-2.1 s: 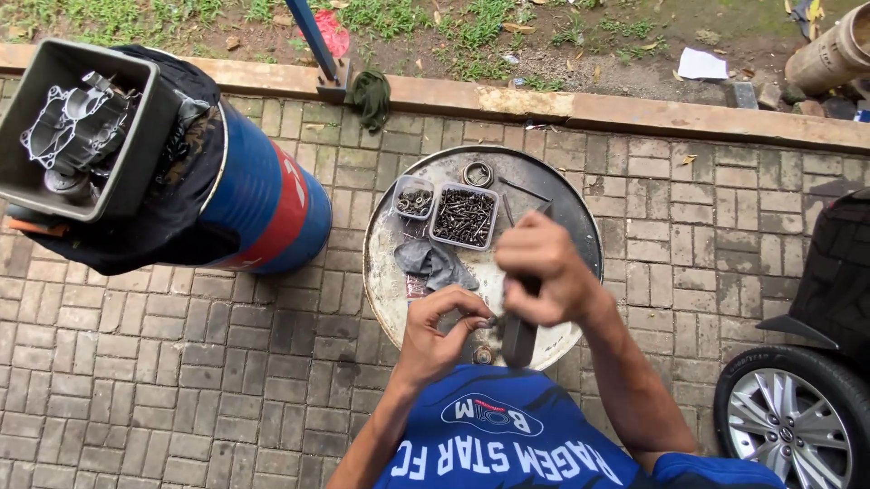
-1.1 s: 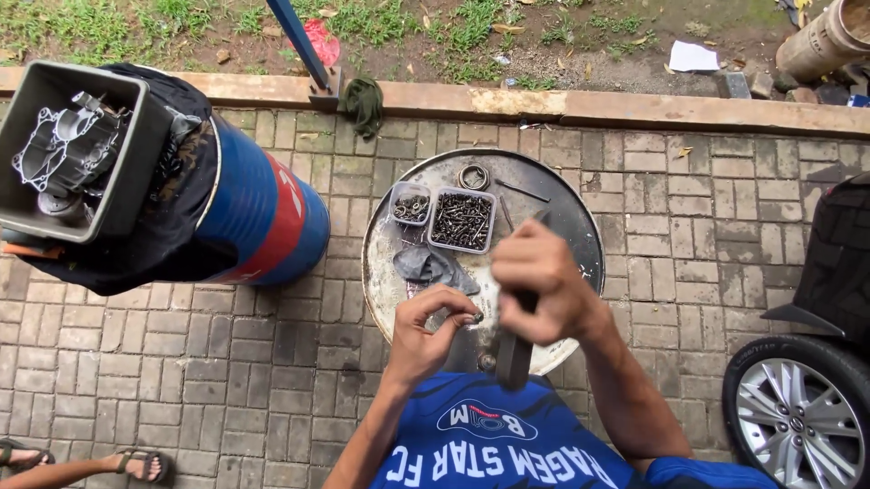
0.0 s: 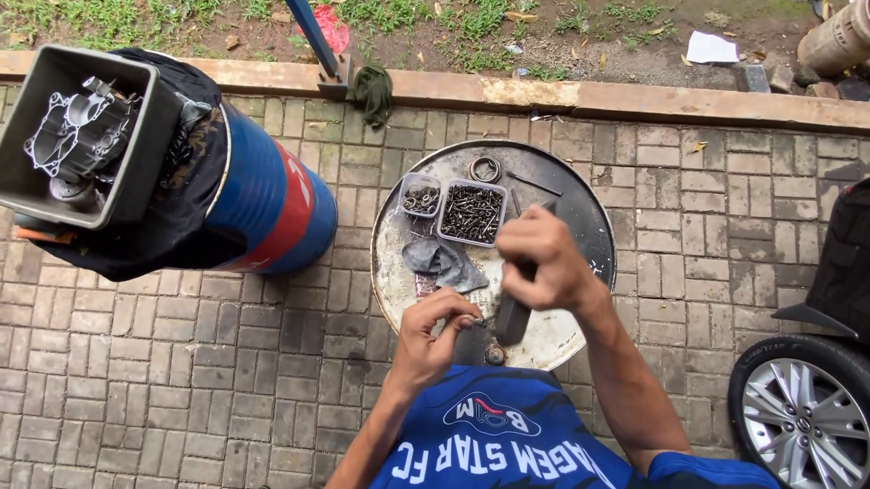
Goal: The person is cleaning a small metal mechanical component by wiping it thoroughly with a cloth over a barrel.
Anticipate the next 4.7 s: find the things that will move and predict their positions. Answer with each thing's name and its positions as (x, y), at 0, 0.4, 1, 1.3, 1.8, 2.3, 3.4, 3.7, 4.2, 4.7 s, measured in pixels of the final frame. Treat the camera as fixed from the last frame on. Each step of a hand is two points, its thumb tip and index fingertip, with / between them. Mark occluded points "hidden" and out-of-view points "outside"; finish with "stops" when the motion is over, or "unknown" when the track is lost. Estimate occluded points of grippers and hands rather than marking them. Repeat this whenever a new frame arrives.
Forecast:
dark-handled wire brush: (522, 281) (521, 295) (523, 280) (513, 275) (510, 252) (517, 275) (488, 261) stops
gray cloth: (443, 265) (443, 265) (443, 265) (443, 265) (443, 265) (443, 265) (433, 286) (428, 291) (437, 311) (449, 312)
long metal bolt: (478, 321) (482, 326) (471, 318) (471, 323) (458, 323) (421, 302) (426, 293) (426, 290) (435, 319) (443, 318)
left hand: (476, 310)/(482, 320) (481, 316)/(484, 324) (473, 311)/(471, 314) (473, 316)/(471, 320) (462, 318)/(460, 320) (419, 298)/(411, 290) (429, 292)/(423, 287) (421, 288)/(428, 293) (442, 311)/(445, 317) (444, 311)/(444, 305)
right hand: (505, 271)/(521, 274) (502, 283)/(518, 283) (506, 269)/(520, 271) (497, 266)/(510, 267) (510, 232)/(520, 242) (505, 278)/(521, 267) (442, 305)/(446, 292) (427, 292)/(430, 287) (437, 314)/(438, 316) (457, 323)/(456, 311)

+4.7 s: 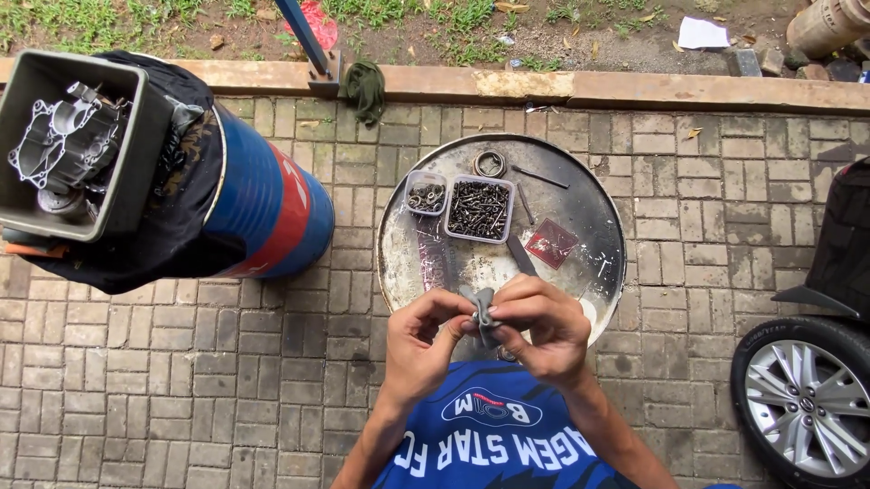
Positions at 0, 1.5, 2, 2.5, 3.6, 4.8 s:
gray cloth: (483, 316) (488, 314) (471, 298) (473, 344) (494, 289) (471, 297)
long metal bolt: (474, 322) (481, 329) (472, 319) (468, 365) (461, 288) (465, 290)
left hand: (474, 315)/(474, 309) (481, 326)/(486, 331) (455, 319)/(469, 317) (473, 362)/(469, 376) (466, 299)/(463, 274) (482, 313)/(455, 283)
right hand: (493, 328)/(491, 316) (500, 327)/(497, 324) (490, 304)/(482, 306) (478, 364)/(470, 355) (517, 269)/(502, 271) (461, 297)/(461, 293)

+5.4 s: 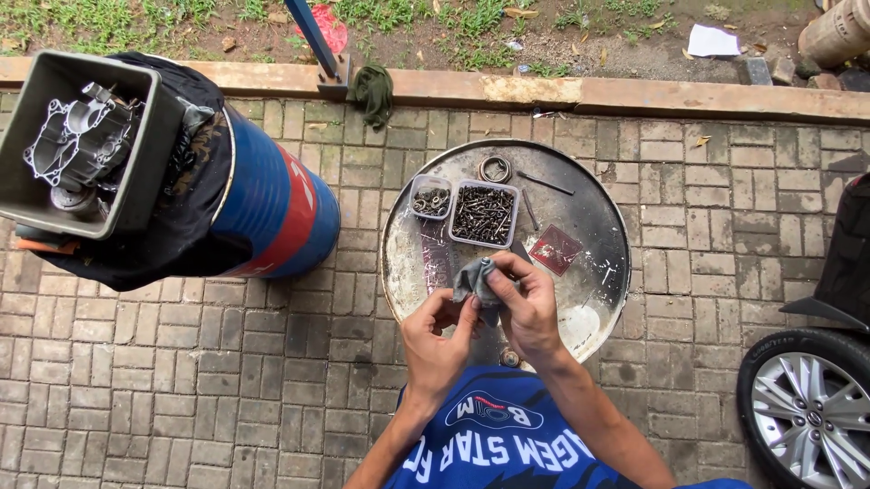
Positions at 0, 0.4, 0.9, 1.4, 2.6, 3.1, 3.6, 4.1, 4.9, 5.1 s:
gray cloth: (477, 283) (470, 287) (477, 293) (472, 298) (473, 309) (464, 299) (462, 314) (466, 296) (465, 305) (460, 298)
long metal bolt: (485, 264) (474, 269) (488, 275) (487, 282) (477, 286) (471, 282) (475, 296) (476, 281) (461, 302) (467, 282)
left hand: (477, 299)/(476, 300) (481, 308)/(473, 318) (488, 319)/(490, 330) (478, 325)/(482, 346) (470, 318)/(474, 344) (469, 317)/(476, 343) (465, 322)/(471, 345) (468, 319)/(472, 324) (460, 317)/(462, 317) (467, 321)/(463, 324)
right hand: (486, 266)/(477, 269) (477, 290)/(472, 281) (490, 287)/(484, 276) (491, 292)/(471, 279) (477, 307)/(475, 301) (471, 299)/(465, 292) (472, 320)/(474, 315) (475, 291)/(476, 288) (466, 306)/(466, 299) (468, 303)/(467, 295)

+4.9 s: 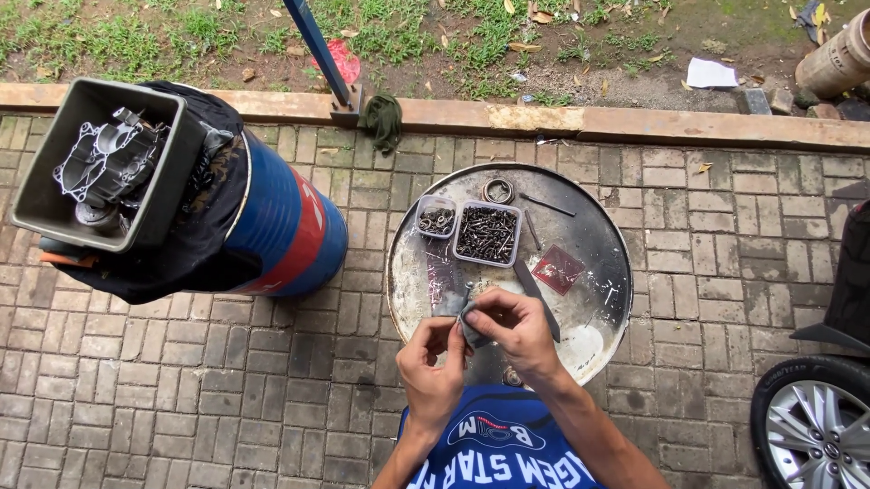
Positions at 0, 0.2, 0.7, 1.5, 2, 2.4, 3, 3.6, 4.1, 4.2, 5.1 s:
gray cloth: (466, 316) (461, 310) (463, 313) (490, 298) (485, 303) (476, 309) stops
long metal bolt: (462, 312) (468, 293) (465, 305) (433, 288) (420, 275) (407, 268) (396, 270) (398, 265) hidden hidden hidden
left hand: (461, 327)/(463, 327) (468, 331)/(464, 334) (466, 328)/(467, 332) (435, 301)/(449, 305) (422, 287)/(424, 289) (407, 279)/(404, 284) (396, 285)/(394, 289) (405, 270)/(397, 269) (434, 223)/(434, 222) (435, 224)/(435, 224) (445, 210)/(442, 211)
right hand: (466, 317)/(467, 311) (469, 314)/(468, 307) (467, 317)/(467, 313) (502, 288)/(495, 288) (487, 312)/(492, 292) (488, 334)/(488, 298) stops

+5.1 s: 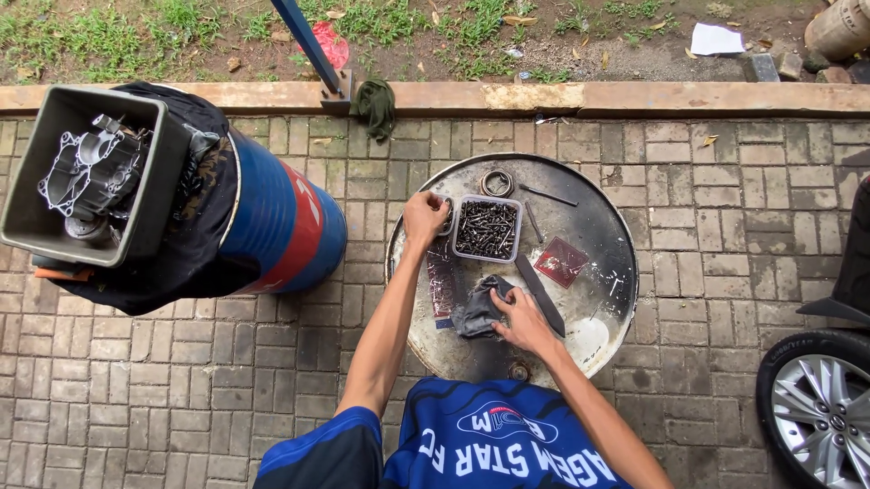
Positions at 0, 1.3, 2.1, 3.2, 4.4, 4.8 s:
large metal washer: hidden hidden hidden (485, 273) (438, 297) (444, 303)
left hand: (445, 206)/(442, 207) (426, 210)/(421, 203) (435, 219)/(436, 220) (480, 275)/(481, 268) (425, 297)/(424, 297) (432, 303)/(444, 281)
right hand: (492, 327)/(488, 294) (492, 325)/(487, 292) (492, 326)/(487, 295) (493, 269)/(487, 279) (523, 298)/(537, 272) (540, 300)/(548, 285)

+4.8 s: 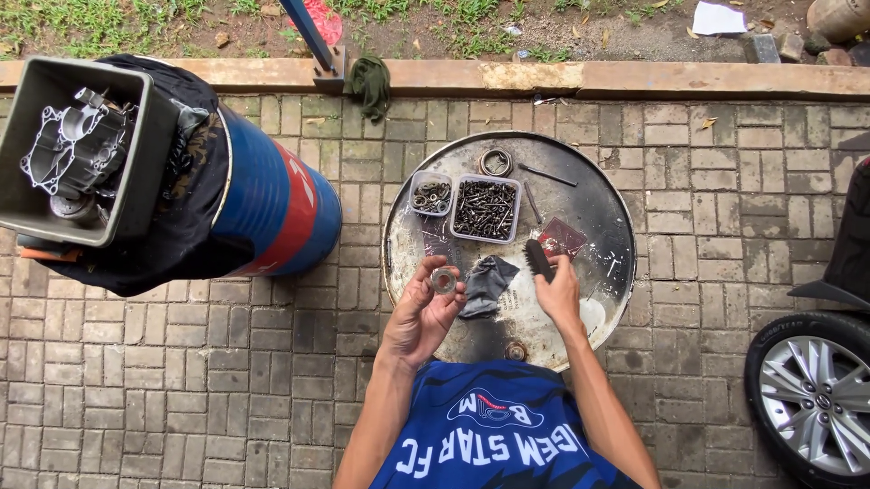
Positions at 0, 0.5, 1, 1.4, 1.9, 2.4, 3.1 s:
dark-handled wire brush: (541, 264) (561, 283) (554, 313) (588, 287) (574, 332) (541, 368) (544, 353)
large metal washer: (442, 281) (483, 296) (494, 321) (487, 320) (489, 323) (477, 323) (485, 318)
left hand: (430, 281)/(442, 260) (478, 289)/(486, 289) (496, 310)/(494, 315) (483, 307)/(481, 315) (487, 311)/(484, 319) (487, 315)/(486, 323) (480, 311)/(479, 320)
right hand: (537, 281)/(545, 266) (556, 249)/(549, 271) (508, 285)/(529, 295) (539, 258)/(559, 270) (515, 297)/(532, 308) (484, 344)/(503, 350) (496, 321)/(521, 328)

